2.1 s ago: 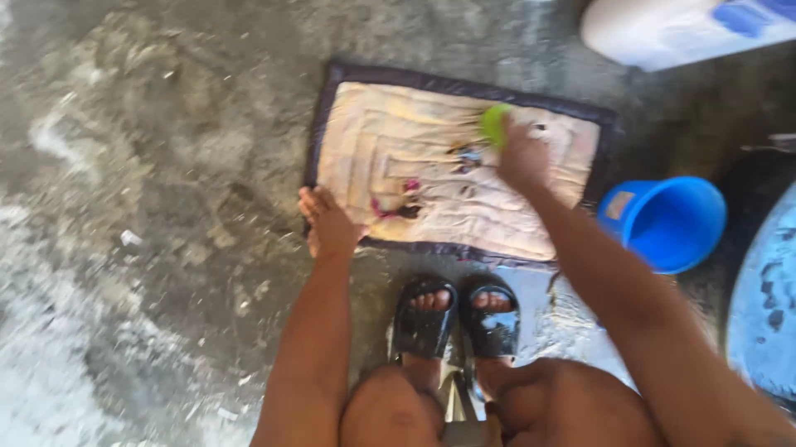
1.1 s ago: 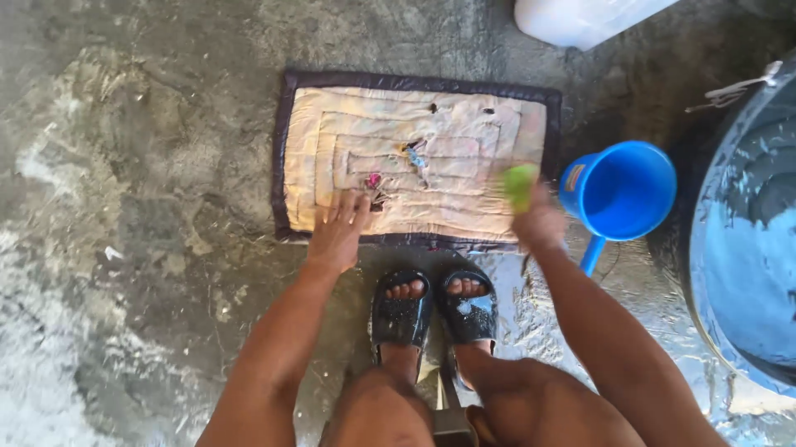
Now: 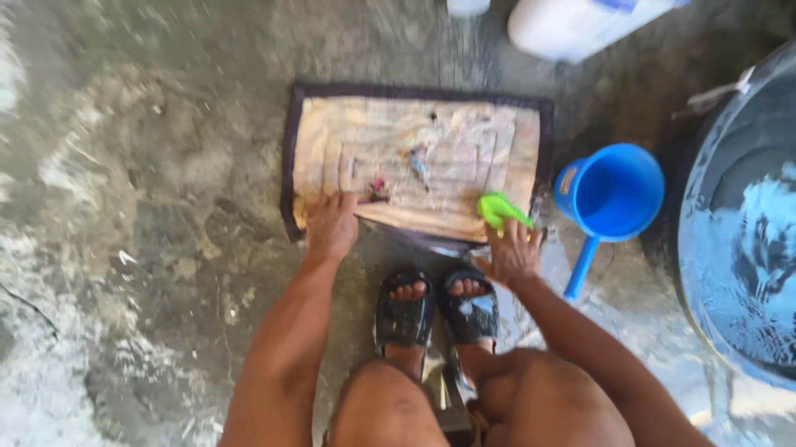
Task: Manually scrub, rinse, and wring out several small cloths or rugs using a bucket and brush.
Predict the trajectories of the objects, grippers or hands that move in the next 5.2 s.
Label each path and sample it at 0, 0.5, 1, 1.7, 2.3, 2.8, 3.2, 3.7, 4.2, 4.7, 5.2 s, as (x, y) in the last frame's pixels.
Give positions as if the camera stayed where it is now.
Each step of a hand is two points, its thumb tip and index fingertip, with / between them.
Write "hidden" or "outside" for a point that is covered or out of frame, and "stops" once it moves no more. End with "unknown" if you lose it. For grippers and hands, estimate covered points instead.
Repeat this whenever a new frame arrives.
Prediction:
small quilted mat, beige on one side and light blue on the other: (418, 166) (441, 158) (431, 146) stops
green scrub brush: (501, 211) (597, 120) (508, 106) (499, 103) (395, 121) (529, 91) (347, 168) (365, 169) (366, 148) (389, 96) (325, 112)
left hand: (353, 211)/(351, 199) (373, 171)/(362, 154) (387, 186)/(377, 152) (392, 234)/(375, 182) (394, 236)/(376, 184) (393, 236)/(375, 186) (397, 238)/(379, 192) (397, 237)/(382, 187) stops
right hand: (482, 253)/(489, 222) (583, 162)/(577, 159) (518, 127)/(522, 61) (492, 142)/(496, 123) (411, 153)/(401, 103) (505, 107)/(531, 83) (377, 185)/(367, 153) (395, 185)/(372, 139) (398, 175)/(358, 145) (407, 136)/(381, 105) (353, 142)/(316, 105)

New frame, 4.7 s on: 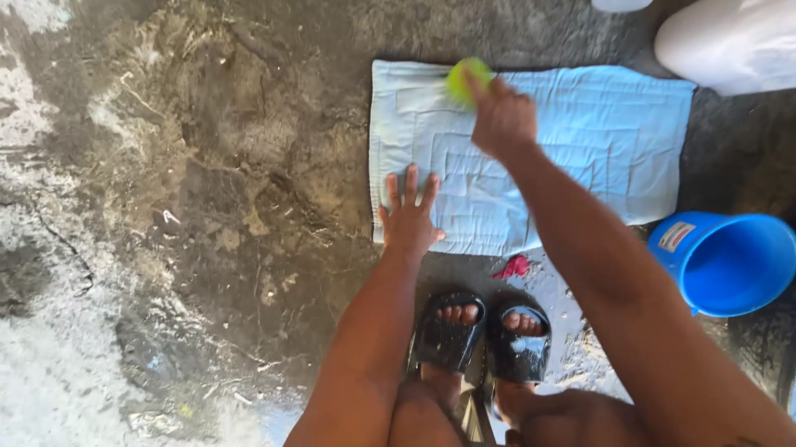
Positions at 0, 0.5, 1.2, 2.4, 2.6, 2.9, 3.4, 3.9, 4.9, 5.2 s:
small quilted mat, beige on one side and light blue on the other: (527, 154) (527, 154) (527, 154) (527, 160) (530, 164) (525, 172) stops
green scrub brush: (469, 82) (393, 87) (593, 182) (624, 187) (572, 210) (618, 214) (605, 226) (513, 230) (464, 230) (614, 163)
left hand: (440, 239)/(434, 178) (442, 240)/(436, 181) (446, 234)/(440, 172) (539, 245)/(560, 222) (534, 251)/(548, 226) (498, 238)/(498, 187) (482, 251)/(480, 182) (471, 255)/(472, 186) (436, 243)/(397, 176) (436, 242)/(398, 176)
right hand: (477, 132)/(457, 90) (417, 128)/(385, 77) (562, 209)/(587, 161) (609, 211)/(664, 168) (575, 231)/(611, 194) (587, 240)/(636, 204) (592, 249)/(637, 216) (519, 262)/(536, 213) (490, 256)/(474, 210) (590, 189)/(627, 148)

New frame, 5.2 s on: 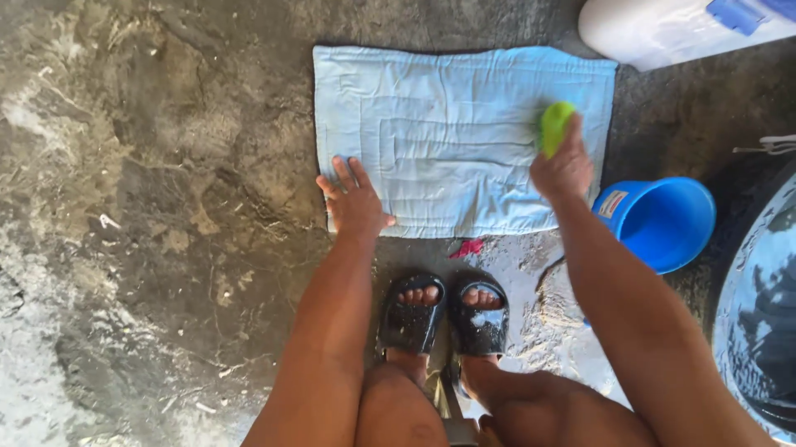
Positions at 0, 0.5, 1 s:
green scrub brush: (556, 129) (557, 132) (527, 121)
left hand: (393, 219)/(350, 156) (392, 219)/(350, 156) (401, 208)/(391, 138)
right hand: (537, 157)/(566, 114) (533, 163)/(561, 123) (517, 151)/(541, 109)

